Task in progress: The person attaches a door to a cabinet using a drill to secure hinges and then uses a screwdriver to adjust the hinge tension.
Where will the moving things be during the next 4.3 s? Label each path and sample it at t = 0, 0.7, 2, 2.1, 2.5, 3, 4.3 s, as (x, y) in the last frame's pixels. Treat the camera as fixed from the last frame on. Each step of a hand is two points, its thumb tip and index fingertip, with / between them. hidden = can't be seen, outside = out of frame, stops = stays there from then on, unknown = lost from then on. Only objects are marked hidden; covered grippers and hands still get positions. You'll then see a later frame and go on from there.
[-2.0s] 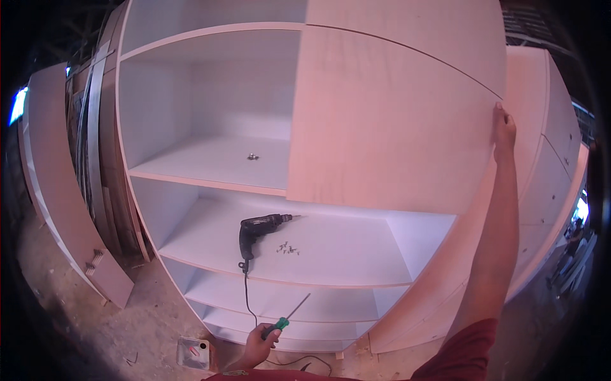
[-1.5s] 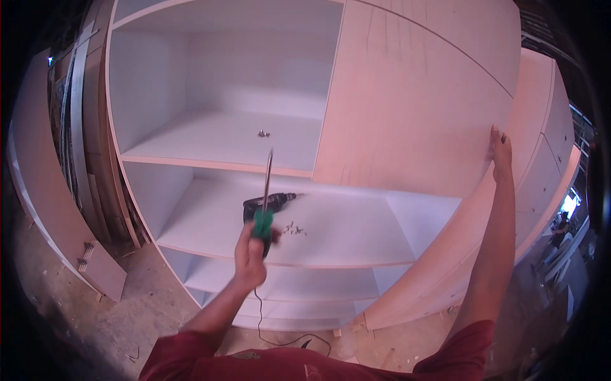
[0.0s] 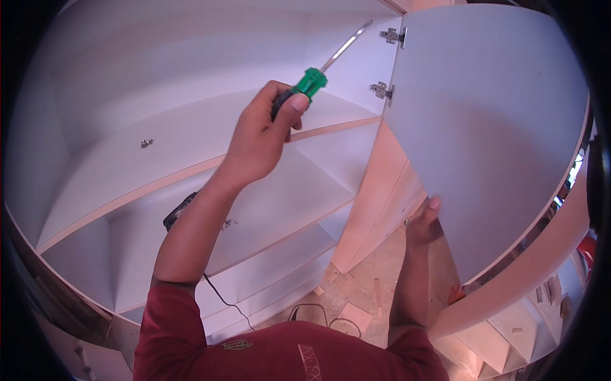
green and black handled screwdriver: (313, 79) (247, 103) (256, 117) (251, 116) (188, 84) (108, 126) (116, 132)
light wood cabinet door with white inner face: (492, 133) (469, 103) (479, 110) (479, 109) (479, 110) (307, 45) (299, 51)
left hand: (303, 94)/(297, 109) (249, 118)/(227, 130) (248, 131)/(232, 128) (245, 128)/(229, 127) (192, 107)/(194, 115) (108, 141)/(112, 154) (116, 150)/(115, 161)
right hand: (436, 198)/(451, 184) (386, 186)/(417, 169) (484, 179)/(481, 176) (482, 181)/(482, 178) (414, 190)/(430, 175) (297, 157)/(295, 119) (241, 169)/(262, 124)

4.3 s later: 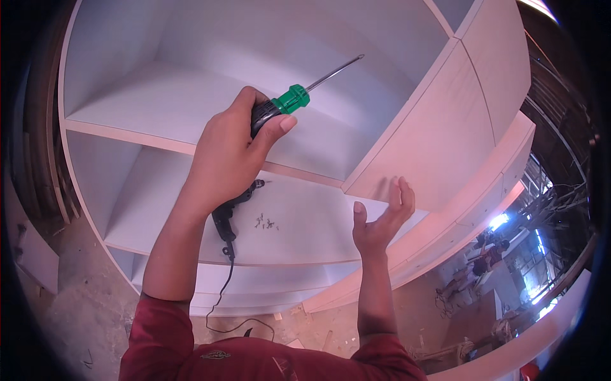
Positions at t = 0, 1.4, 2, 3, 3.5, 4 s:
green and black handled screwdriver: (295, 97) (404, 202) (499, 246) (412, 171) stops
light wood cabinet door with white inner face: (434, 141) (469, 194) (511, 255) (488, 226) stops
left hand: (291, 116)/(261, 117) (386, 221)/(408, 224) (494, 257)/(482, 261) (408, 176)/(407, 165) stops
right hand: (356, 201)/(391, 179) (409, 227)/(434, 229) (442, 216)/(451, 214) (437, 216)/(441, 210) stops

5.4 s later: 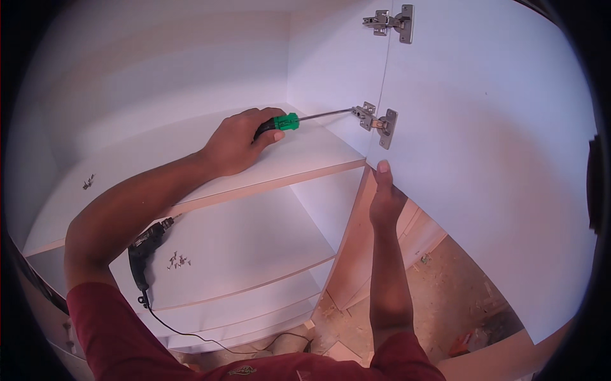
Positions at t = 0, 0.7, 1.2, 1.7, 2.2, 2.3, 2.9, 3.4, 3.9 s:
green and black handled screwdriver: (289, 121) (289, 123) (286, 112) (290, 113) (293, 115) (293, 113) stops
light wood cabinet door with white inner face: (492, 148) (483, 155) (477, 157) (473, 151) (473, 155) (475, 154) (484, 153) stops
left hand: (281, 138)/(281, 119) (272, 139)/(268, 114) (268, 128)/(271, 99) (270, 129)/(271, 101) (275, 134)/(269, 114) (281, 132)/(265, 115) (290, 116)/(265, 117) (291, 106)/(264, 124) (293, 108)/(265, 125)
right hand: (385, 164)/(400, 149) (382, 161)/(386, 155) (379, 161)/(382, 156) (381, 164)/(393, 152) (383, 167)/(400, 155) (384, 168)/(399, 156) stops

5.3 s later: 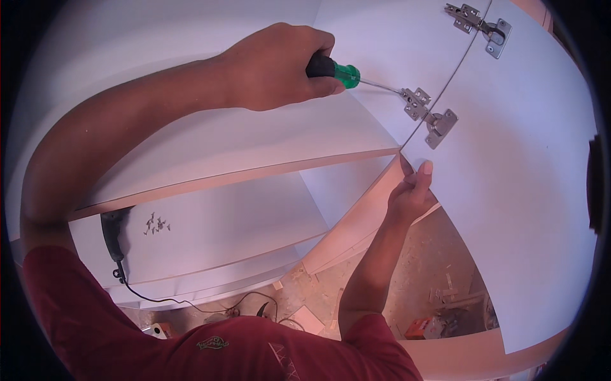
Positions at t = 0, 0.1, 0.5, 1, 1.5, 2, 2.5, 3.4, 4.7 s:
green and black handled screwdriver: (348, 76) (345, 77) (354, 88) (354, 87) (344, 80) (345, 82) (351, 81) (160, 138) (175, 323)
light wood cabinet door with white inner face: (520, 176) (516, 175) (525, 172) (527, 172) (539, 180) (535, 177) (545, 174) (563, 250) outside
left hand: (337, 87)/(306, 72) (331, 87)/(310, 70) (323, 87)/(331, 70) (333, 95)/(332, 77) (354, 68)/(321, 66) (340, 91)/(315, 79) (345, 90)/(331, 76) (153, 169)/(137, 125) (173, 324)/(173, 327)
right hand: (428, 164)/(434, 151) (427, 163)/(426, 152) (428, 160)/(439, 151) (430, 162)/(438, 149) (422, 163)/(441, 152) (424, 163)/(438, 151) (429, 162)/(440, 149) (468, 337)/(483, 317) (130, 208)/(100, 167)

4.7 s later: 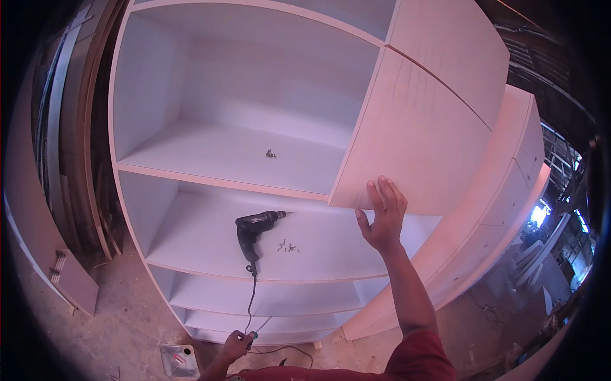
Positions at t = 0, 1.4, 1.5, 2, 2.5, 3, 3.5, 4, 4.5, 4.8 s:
green and black handled screwdriver: (253, 335) (251, 334) (251, 333) (249, 335) (251, 335) (259, 332) (270, 328) (363, 289) (360, 295) (358, 290)
light wood cabinet door with white inner face: (417, 143) (405, 136) (405, 134) (400, 148) (406, 148) (410, 171) (486, 208) (518, 233) (514, 225) (514, 224)
left hand: (253, 334)/(245, 340) (252, 333)/(243, 338) (252, 333)/(243, 337) (249, 335)/(240, 339) (252, 336)/(242, 339) (261, 333)/(251, 338) (264, 337)/(264, 328) (350, 302)/(357, 287) (349, 307)/(353, 292) (347, 303)/(351, 289)
right hand: (361, 207)/(371, 184) (355, 195)/(383, 168) (357, 197)/(386, 170) (345, 218)/(359, 196) (346, 224)/(363, 202) (365, 194)/(365, 180) (426, 288)/(457, 297) (457, 313)/(496, 308) (446, 301)/(489, 292) (443, 305)/(487, 303)

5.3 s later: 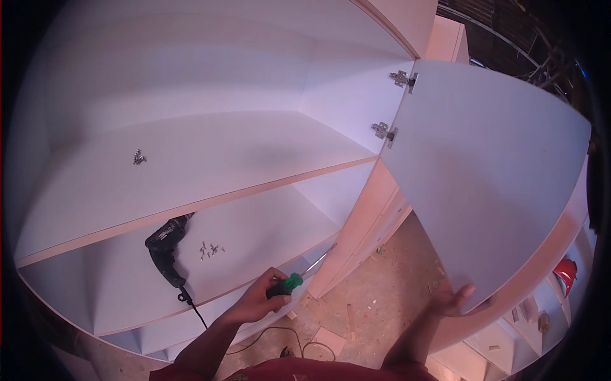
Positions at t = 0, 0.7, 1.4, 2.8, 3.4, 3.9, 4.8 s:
green and black handled screwdriver: (294, 281) (368, 88) (359, 71) (363, 66) (367, 70) (371, 65) (363, 62)
light wood cabinet door with white inner face: (492, 171) (472, 157) (453, 148) (446, 141) stops
left hand: (291, 298)/(287, 281) (364, 99)/(353, 87) (354, 78)/(347, 66) (351, 65)/(361, 58) (359, 66)/(356, 57) (366, 68)/(355, 59) (352, 57)/(353, 50)
right hand: (469, 289)/(492, 277) (455, 212)/(451, 204) (398, 174)/(402, 162) (411, 61)/(427, 65) (412, 62)/(428, 69) (412, 61)/(426, 67) (411, 59)/(424, 64)

